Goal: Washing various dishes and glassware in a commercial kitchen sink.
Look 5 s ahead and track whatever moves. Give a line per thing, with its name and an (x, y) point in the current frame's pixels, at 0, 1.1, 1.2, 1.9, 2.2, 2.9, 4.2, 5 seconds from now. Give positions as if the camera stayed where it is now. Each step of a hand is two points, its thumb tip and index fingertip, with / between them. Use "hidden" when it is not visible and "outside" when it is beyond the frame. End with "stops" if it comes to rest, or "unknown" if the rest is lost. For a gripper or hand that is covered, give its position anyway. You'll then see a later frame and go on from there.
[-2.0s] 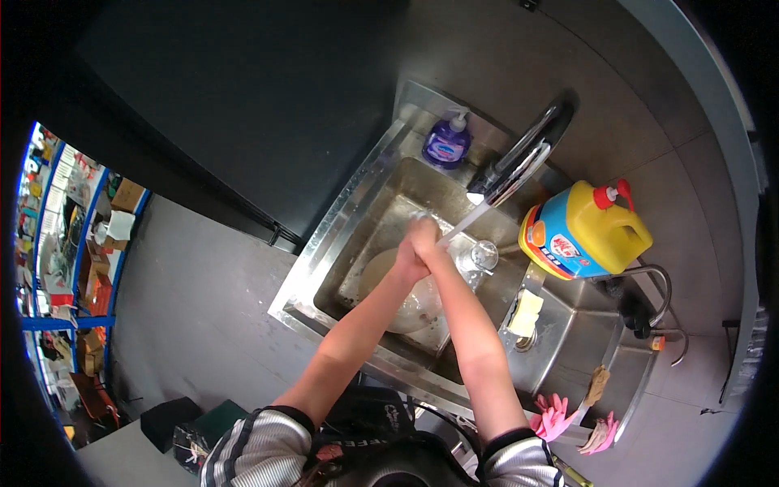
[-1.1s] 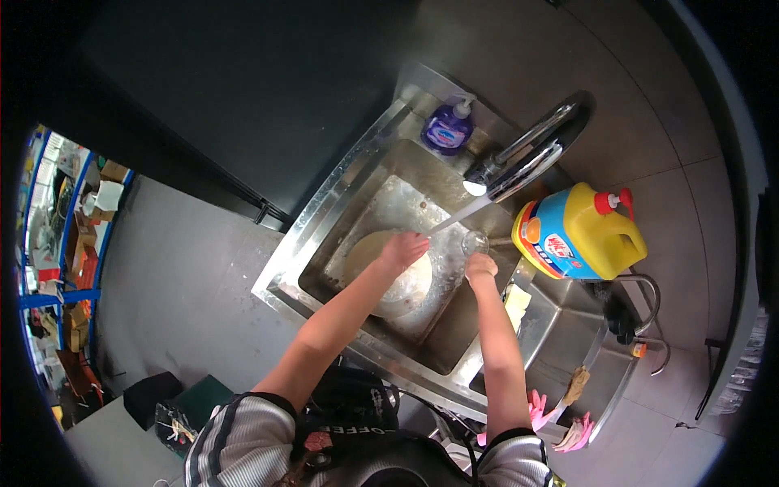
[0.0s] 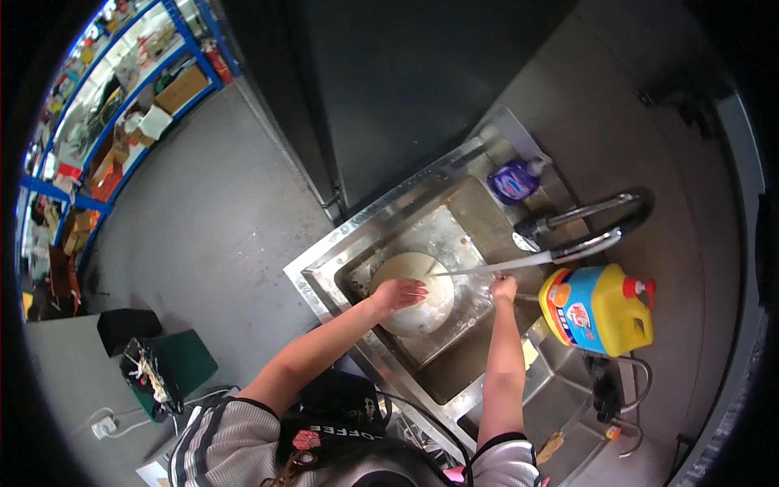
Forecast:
metal cutlery bunch (knife and fork): hidden (466, 284) (461, 285) (443, 288) (451, 299) (448, 276) (487, 277) (442, 254)
left hand: (405, 280)/(421, 283) (488, 243)/(484, 263) (486, 248)/(479, 268) (463, 241)/(461, 240) (482, 250)/(474, 258) (467, 231)/(470, 227) (482, 280)/(476, 272) (423, 268)/(420, 263)
right hand: (496, 273)/(500, 278) (467, 298)/(462, 293) (461, 289)/(455, 289) (446, 261)/(440, 264) (457, 279)/(454, 275) (455, 243)/(448, 249) (506, 276)/(500, 271) (470, 236)/(459, 238)

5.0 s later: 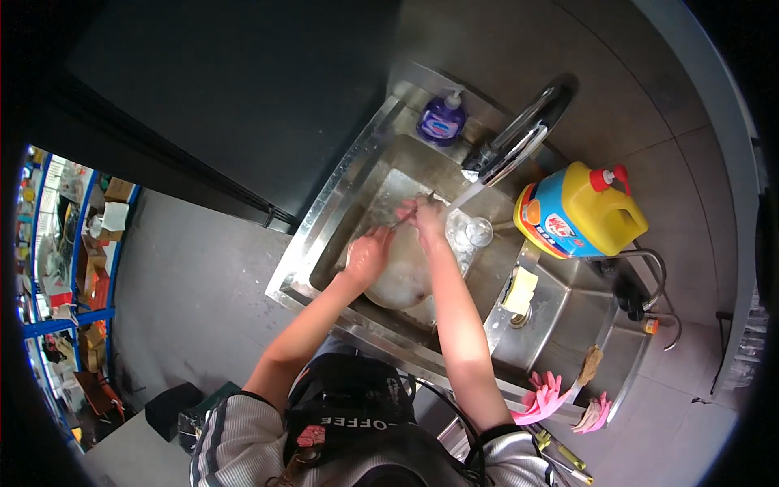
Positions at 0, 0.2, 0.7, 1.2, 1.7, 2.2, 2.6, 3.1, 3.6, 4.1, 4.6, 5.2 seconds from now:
metal cutlery bunch (knife and fork): (405, 219) (410, 219) (407, 220) (422, 229) (474, 215) (485, 241) (563, 330) hidden hidden hidden hidden hidden
left hand: (391, 240)/(387, 236) (395, 236)/(392, 237) (387, 238)/(383, 236) (402, 242)/(400, 244) (444, 207)/(434, 216) (452, 215)/(445, 218) (429, 211)/(431, 219) (411, 207)/(419, 213) (397, 210)/(407, 216) (401, 214)/(412, 220) (398, 215)/(408, 221) (398, 221)/(405, 224)
right hand: (428, 191)/(419, 198) (437, 193)/(422, 197) (440, 194)/(430, 196) (446, 185)/(432, 194) (494, 202)/(483, 205) (534, 252)/(521, 249) (590, 340)/(577, 333) unknown

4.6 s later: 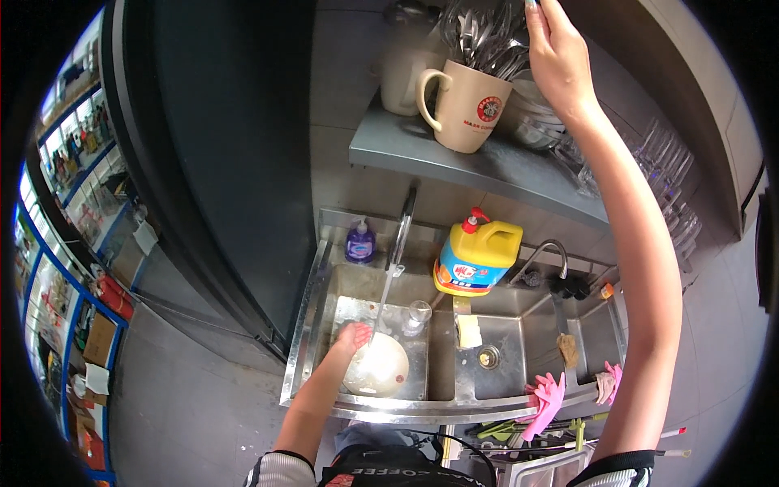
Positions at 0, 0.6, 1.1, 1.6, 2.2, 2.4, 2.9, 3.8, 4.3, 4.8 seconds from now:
clear drinking glass: (416, 317) (416, 317) (416, 317) (416, 317) (416, 317) (415, 315) (376, 318) (370, 316) (399, 303) (365, 312)
left hand: (356, 322)/(365, 324) (358, 326)/(363, 327) (361, 304)/(370, 302) (359, 299)/(368, 288) (380, 306)/(374, 311) (378, 330)/(378, 333) (375, 342)/(360, 323) (380, 326)/(370, 315) (405, 303)/(393, 294) (371, 337)/(353, 314)
right hand: (536, 4)/outside (551, 268)/(556, 259) (375, 298)/(368, 299) (360, 297)/(359, 292) (390, 308)/(382, 323) (420, 314)/(407, 325) (398, 324)/(394, 321) (373, 303)/(368, 306) (416, 292)/(403, 294) (365, 304)/(367, 307)

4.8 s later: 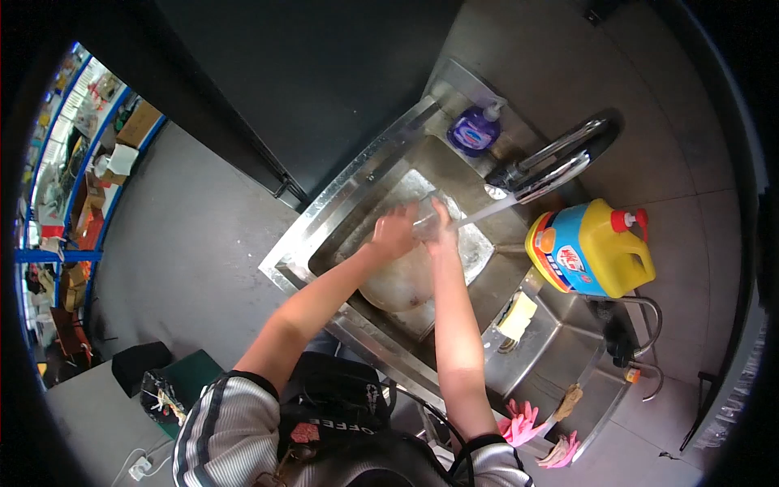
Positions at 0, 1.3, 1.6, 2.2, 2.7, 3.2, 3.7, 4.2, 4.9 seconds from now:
clear drinking glass: (426, 215) (448, 227) (446, 235) (450, 233) (451, 234) (443, 231) (435, 228) (418, 215) (479, 241)
left hand: (415, 245)/(412, 204) (448, 252)/(446, 216) (443, 269)/(439, 230) stops
right hand: (434, 202)/(434, 204) (472, 216)/(474, 210) (515, 201)/(513, 200) (511, 194)/(508, 196) (512, 193)/(509, 195) (512, 191)/(509, 193) (461, 198)/(467, 194) (441, 243)/(433, 245) (499, 242)/(481, 228)

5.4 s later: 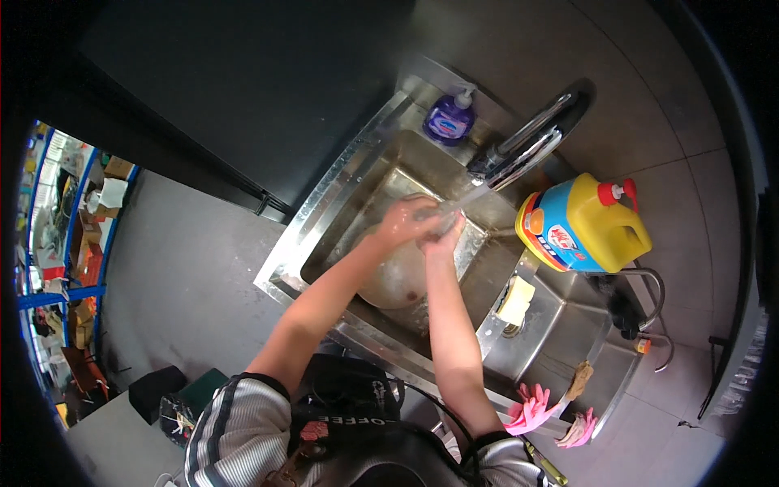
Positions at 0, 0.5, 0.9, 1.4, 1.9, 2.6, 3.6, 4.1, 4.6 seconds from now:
clear drinking glass: (438, 220) (430, 220) (420, 230) (420, 231) (430, 231) (424, 220) (414, 226) (408, 220) (452, 231)
left hand: (436, 213)/(430, 206) (363, 247)/(369, 243) (363, 246)/(368, 243) (359, 241)/(365, 239) (425, 224)/(431, 214) (411, 249)/(415, 204) (401, 253)/(394, 214) (401, 245)/(400, 205) (448, 216)/(451, 209)
right hand: (459, 211)/(440, 203) (412, 227)/(444, 202) (407, 237)/(436, 209) (412, 243)/(444, 216) (420, 244)/(444, 211) (450, 223)/(446, 216) (486, 189)/(500, 187) (406, 225)/(405, 225) (440, 261)/(437, 255)

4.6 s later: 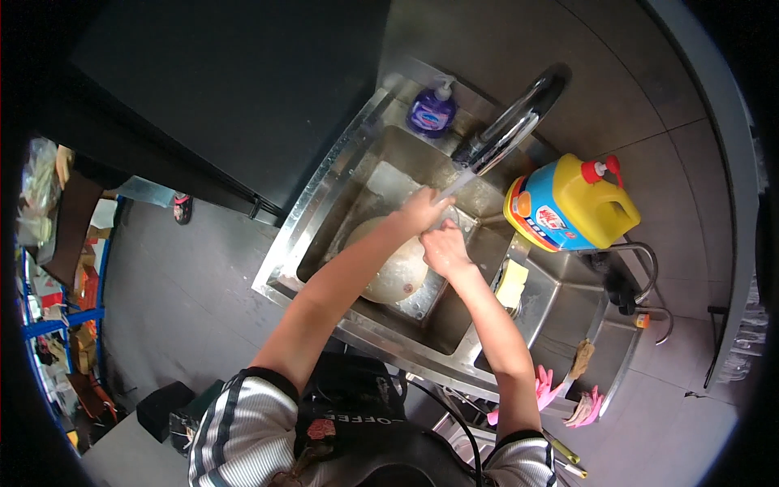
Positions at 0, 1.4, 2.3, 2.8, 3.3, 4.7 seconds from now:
clear drinking glass: (442, 220) (425, 215) (396, 206) (433, 227) (403, 198) (416, 218)
left hand: (437, 206)/(439, 198) (404, 204)/(421, 204) (405, 200)/(390, 181) (452, 197)/(446, 194) (400, 229)/(396, 189) (389, 201)/(396, 204)
right hand: (432, 251)/(429, 245) (480, 169)/(481, 170) (425, 208)/(415, 211) (454, 223)/(450, 233) (419, 181)/(417, 184) (446, 200)/(429, 199)

